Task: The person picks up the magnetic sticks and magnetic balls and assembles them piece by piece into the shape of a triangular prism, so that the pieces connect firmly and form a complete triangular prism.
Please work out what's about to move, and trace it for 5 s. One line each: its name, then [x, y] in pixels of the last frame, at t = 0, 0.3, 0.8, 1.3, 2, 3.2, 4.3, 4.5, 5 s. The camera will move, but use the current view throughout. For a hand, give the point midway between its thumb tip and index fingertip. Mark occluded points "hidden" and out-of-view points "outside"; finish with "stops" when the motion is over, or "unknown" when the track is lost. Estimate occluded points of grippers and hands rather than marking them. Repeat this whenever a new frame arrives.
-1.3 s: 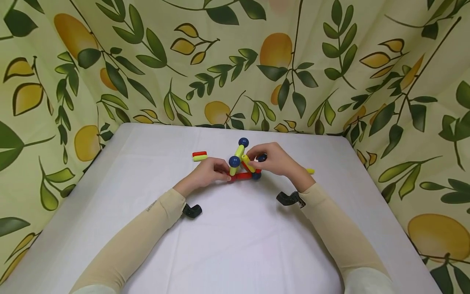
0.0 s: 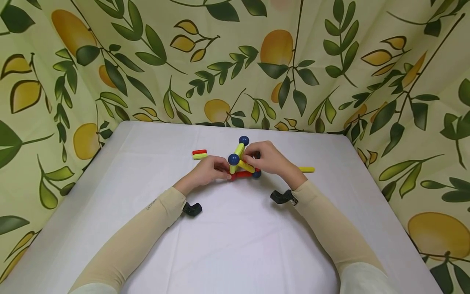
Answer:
short lime-green magnetic stick: [200, 156] [200, 156] [200, 156] [200, 156] [203, 158] [244, 146] [250, 155] [250, 155] [246, 153]
left hand: [233, 175] [233, 174] [232, 171] [209, 148] [201, 158] [247, 147] [252, 156] [252, 155] [226, 141]
right hand: [245, 159] [245, 156] [265, 153] [262, 169] [261, 170] [259, 169] [260, 169] stops

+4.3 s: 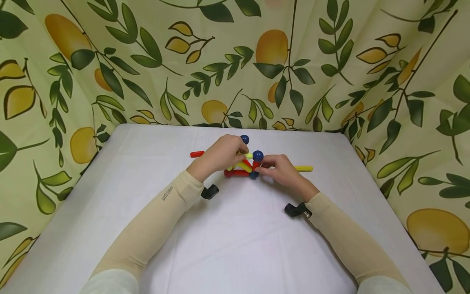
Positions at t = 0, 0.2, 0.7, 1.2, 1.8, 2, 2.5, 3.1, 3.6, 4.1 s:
left hand: [249, 156] [249, 156] [223, 142] [229, 173] [229, 170] [230, 170] [232, 164] [233, 157] [234, 166] [239, 174]
right hand: [258, 170] [258, 169] [259, 172] [258, 173] [256, 176] [256, 175] [254, 177] [251, 179] [263, 159] [262, 165]

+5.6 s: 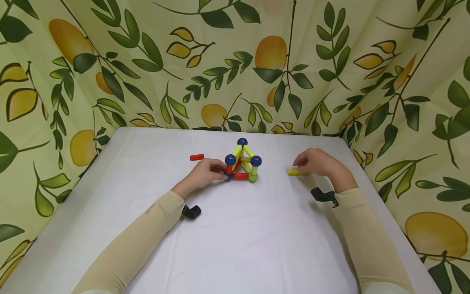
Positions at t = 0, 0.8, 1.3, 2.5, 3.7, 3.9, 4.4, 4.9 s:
long yellow magnetic stick: [298, 171] [294, 167] [282, 152] [249, 148] [243, 165] stops
left hand: [229, 175] [229, 175] [229, 175] [229, 175] [229, 175] [229, 175] [230, 174] [214, 155]
right hand: [299, 169] [295, 168] [283, 150] [250, 142] [240, 163] [239, 164] [242, 160] [259, 142]

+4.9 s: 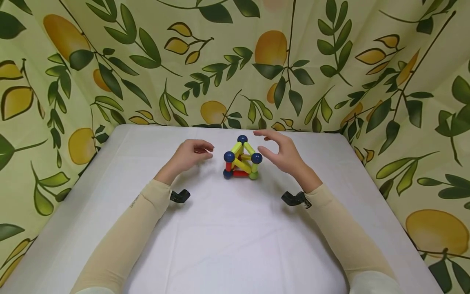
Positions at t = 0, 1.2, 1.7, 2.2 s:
short red magnetic stick: hidden [197, 156] [215, 144] [241, 149]
left hand: [214, 153] [198, 156] [216, 145] [241, 150]
right hand: [259, 140] [263, 165] [258, 171] [257, 172]

